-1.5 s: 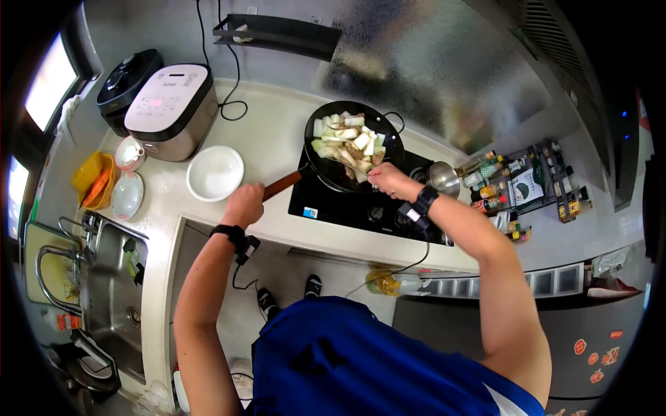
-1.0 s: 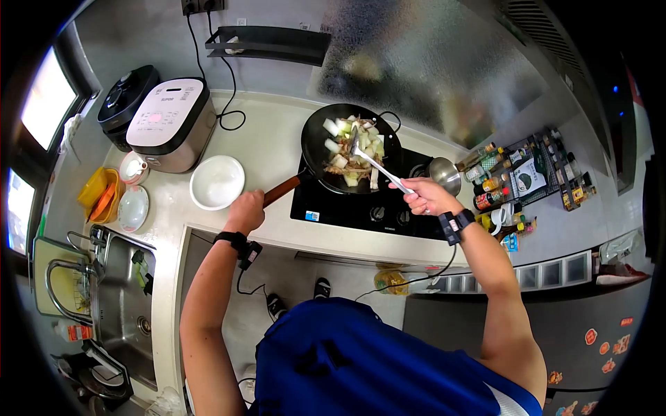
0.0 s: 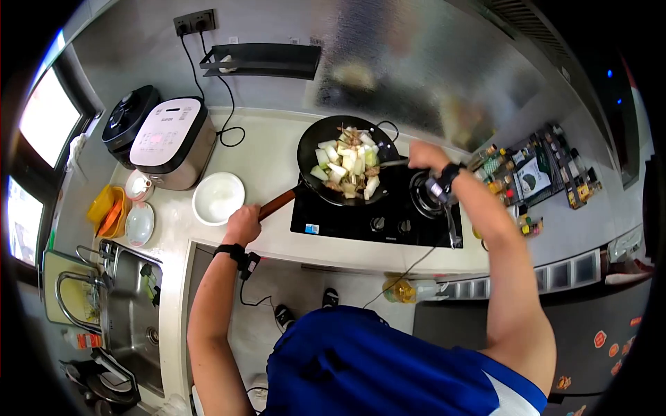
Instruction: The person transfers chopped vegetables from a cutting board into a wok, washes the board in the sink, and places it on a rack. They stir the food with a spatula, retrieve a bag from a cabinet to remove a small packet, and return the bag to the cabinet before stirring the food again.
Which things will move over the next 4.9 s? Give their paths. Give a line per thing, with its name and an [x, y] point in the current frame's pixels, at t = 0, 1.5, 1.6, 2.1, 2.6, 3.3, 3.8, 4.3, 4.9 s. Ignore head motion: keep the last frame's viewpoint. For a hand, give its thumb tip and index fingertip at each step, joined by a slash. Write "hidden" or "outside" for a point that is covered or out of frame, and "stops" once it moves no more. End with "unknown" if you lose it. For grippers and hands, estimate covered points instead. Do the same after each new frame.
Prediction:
metal spatula: [391, 163] [359, 161] [361, 157] [407, 149] [375, 187] [383, 164] [413, 167] [379, 164] [384, 156]
right hand: [412, 163]/[413, 158] [387, 175]/[389, 177] [388, 170]/[390, 171] [431, 134]/[430, 136] [390, 188]/[388, 187] [415, 170]/[411, 177] [437, 151]/[441, 142] [392, 171]/[398, 168] [415, 169]/[419, 168]

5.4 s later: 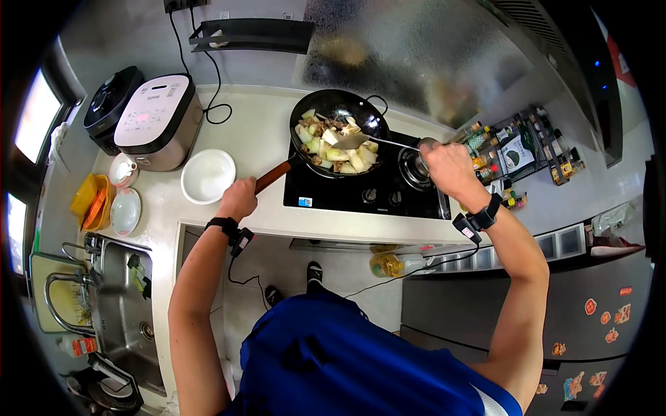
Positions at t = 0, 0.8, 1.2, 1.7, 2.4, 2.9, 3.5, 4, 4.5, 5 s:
metal spatula: [383, 141] [392, 119] [390, 117] [370, 121] [337, 90] [392, 107] [384, 151] [375, 145] [384, 144] [373, 154]
right hand: [432, 158]/[433, 154] [429, 124]/[427, 126] [412, 110]/[410, 110] [397, 123]/[391, 120] [370, 80]/[374, 81] [428, 100]/[423, 98] [406, 135]/[405, 133] [381, 151]/[390, 151] [404, 156]/[406, 156] [413, 175]/[413, 174]

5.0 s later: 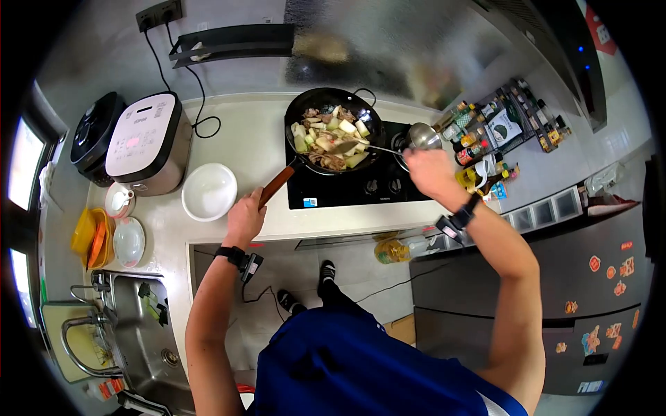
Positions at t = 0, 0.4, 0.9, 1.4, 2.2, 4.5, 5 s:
metal spatula: [375, 148] [367, 128] [381, 165] stops
left hand: [262, 209]/[259, 190] [264, 210]/[260, 189] [288, 228]/[270, 200] [391, 259]/[388, 232] [408, 278]/[412, 259] unknown
right hand: [416, 163]/[415, 161] [392, 145]/[392, 147] [397, 194]/[400, 184] [607, 131]/[608, 130] [597, 43]/[580, 20] unknown

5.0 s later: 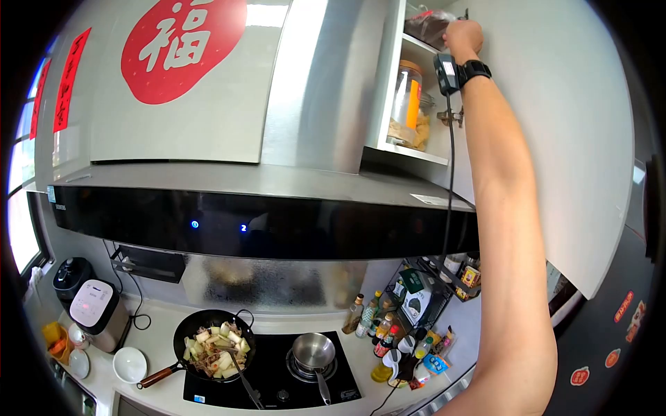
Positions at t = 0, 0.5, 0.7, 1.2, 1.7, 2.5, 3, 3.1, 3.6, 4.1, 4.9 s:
clear plastic bag of red packets: hidden [459, 33] [326, 30] hidden hidden hidden hidden hidden [85, 390] [77, 381] [77, 384]

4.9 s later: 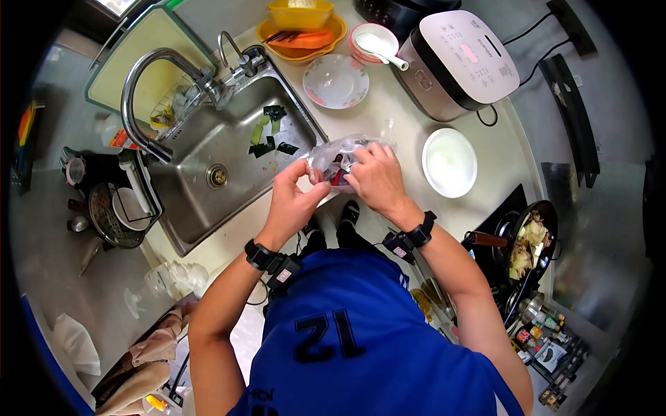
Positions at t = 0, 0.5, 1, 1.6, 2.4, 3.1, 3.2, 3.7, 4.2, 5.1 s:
clear plastic bag of red packets: [341, 163] [349, 164] [343, 168] [379, 172] [374, 188] [348, 168] [344, 169] [344, 163] [351, 161] [371, 173]
left hand: [326, 182]/[316, 187] [328, 166]/[319, 171] [317, 155]/[310, 161] [332, 158]/[325, 166] [333, 171]/[339, 162] [322, 175]/[324, 154] [322, 171]/[323, 151] [323, 162]/[324, 139] [322, 157]/[321, 128] [322, 164]/[321, 145]
right hand: [346, 176]/[353, 170] [343, 161]/[346, 160] [341, 150]/[342, 146] [483, 221]/[472, 215] [404, 245]/[398, 241] [343, 163]/[346, 162] [343, 159]/[346, 156] [346, 161]/[347, 162] [339, 155]/[340, 157] [518, 229]/[516, 221]

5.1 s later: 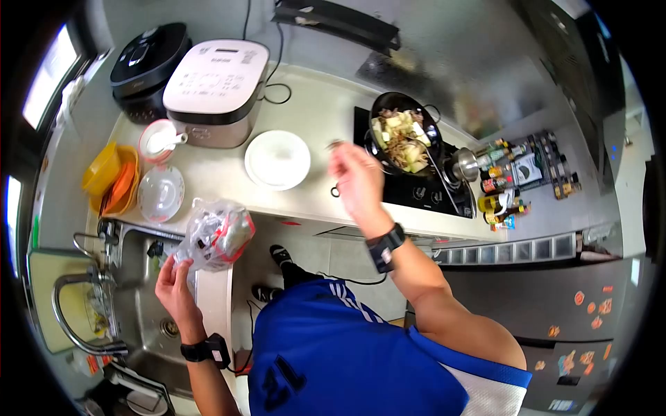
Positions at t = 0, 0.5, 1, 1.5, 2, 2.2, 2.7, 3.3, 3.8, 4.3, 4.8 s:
clear plastic bag of red packets: [218, 235] [222, 250] [283, 359] [430, 338] [457, 341] [463, 338] [471, 363] [490, 384] [467, 344] [465, 364] [464, 365]
left hand: [184, 264]/[175, 252] [189, 267]/[188, 257] [241, 379]/[237, 372] [405, 336]/[402, 335] [454, 332]/[454, 326] [455, 342]/[457, 341] [463, 365]/[483, 361] [486, 378]/[495, 378] [448, 366]/[437, 371] [469, 357]/[457, 360] [458, 355]/[451, 358]
right hand: [344, 152]/[337, 149] [329, 221]/[323, 215] [311, 296]/[302, 298] [427, 342]/[421, 345] [468, 330]/[470, 327] [472, 341]/[474, 339] [471, 345]/[465, 342] [520, 340]/[529, 342] [503, 287]/[501, 292] [466, 354]/[461, 353] [502, 322]/[495, 324]

